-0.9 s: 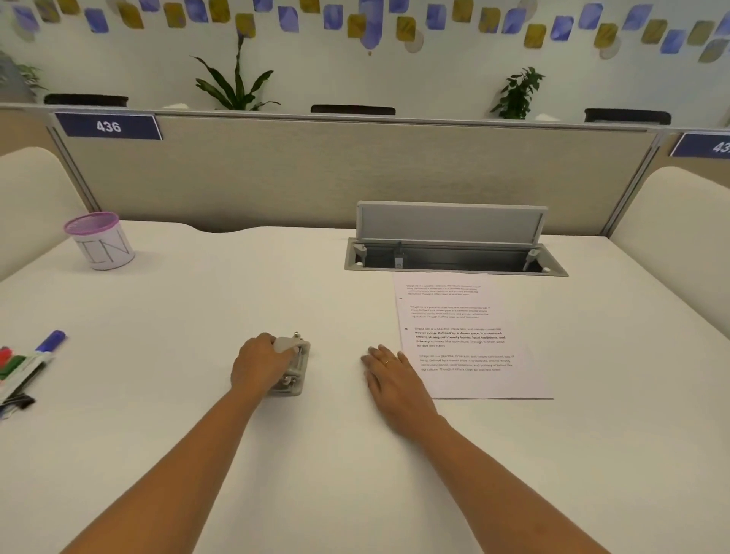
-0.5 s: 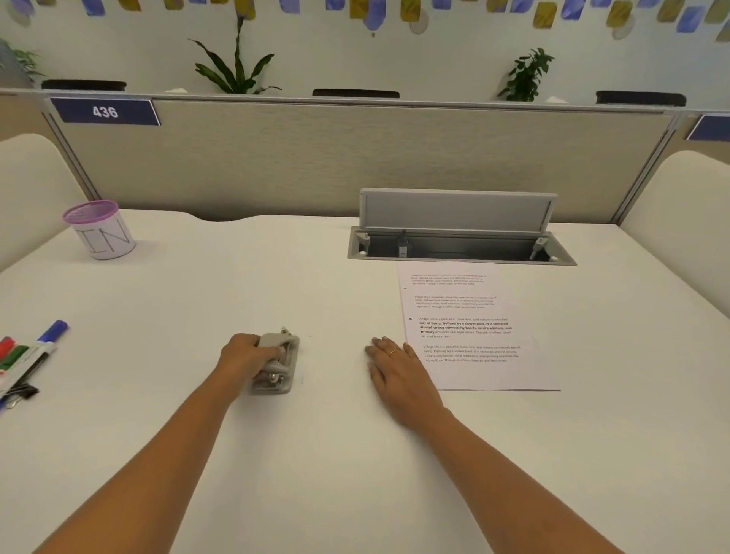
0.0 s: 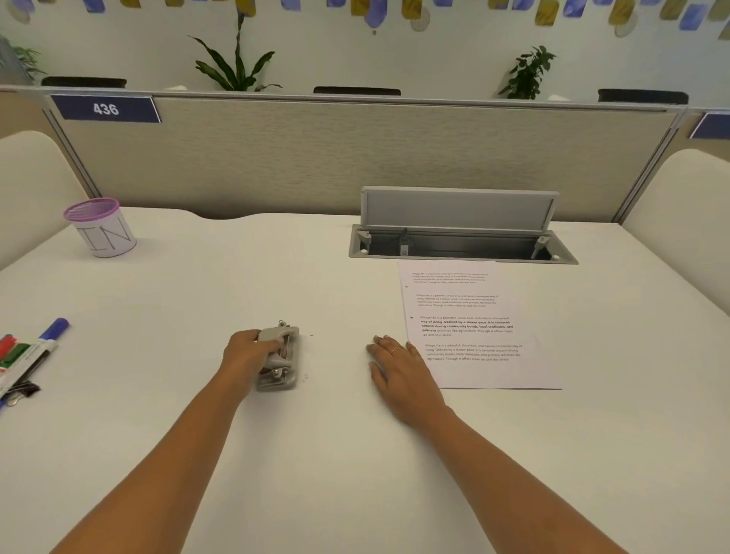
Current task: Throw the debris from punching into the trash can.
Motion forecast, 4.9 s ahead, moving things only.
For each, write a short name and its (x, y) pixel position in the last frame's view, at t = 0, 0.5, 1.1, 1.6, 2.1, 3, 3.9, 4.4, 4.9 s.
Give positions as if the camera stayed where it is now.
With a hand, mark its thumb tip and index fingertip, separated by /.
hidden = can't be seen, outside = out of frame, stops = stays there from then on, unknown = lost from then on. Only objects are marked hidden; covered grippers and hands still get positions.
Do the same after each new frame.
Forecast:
grey metal hole punch: (278, 358) (261, 336) (248, 348) (146, 360) (104, 358) stops
left hand: (280, 342)/(279, 341) (259, 338)/(261, 332) (225, 321)/(241, 328) (128, 321)/(139, 339) (103, 330)/(90, 326) (194, 360)/(191, 345) (188, 361)/(191, 346) stops
right hand: (374, 361)/(368, 341) (373, 361)/(367, 340) (373, 361)/(367, 339) (357, 348)/(356, 357) (355, 345)/(347, 350) (318, 367)/(307, 363) (313, 364)/(313, 370) (323, 362)/(320, 363) (329, 364)/(321, 363)

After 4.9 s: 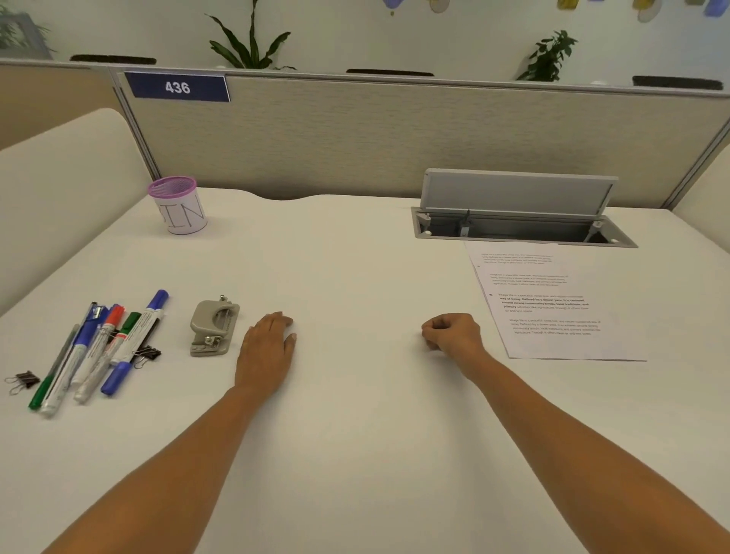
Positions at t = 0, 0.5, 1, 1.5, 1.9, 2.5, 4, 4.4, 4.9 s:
tiny paper punch scraps: hidden hidden hidden hidden (172, 179) (173, 271) hidden hidden hidden
left hand: (289, 333)/(287, 319) (254, 292)/(256, 285) (147, 257)/(154, 257) (133, 259)/(135, 251) stops
right hand: (426, 335)/(422, 333) (342, 307)/(336, 306) (214, 236)/(209, 236) (173, 177)/(164, 175) (174, 168)/(174, 171) (179, 167)/(176, 167) (168, 266)/(174, 268) (159, 229)/(162, 235) (164, 172)/(171, 176)

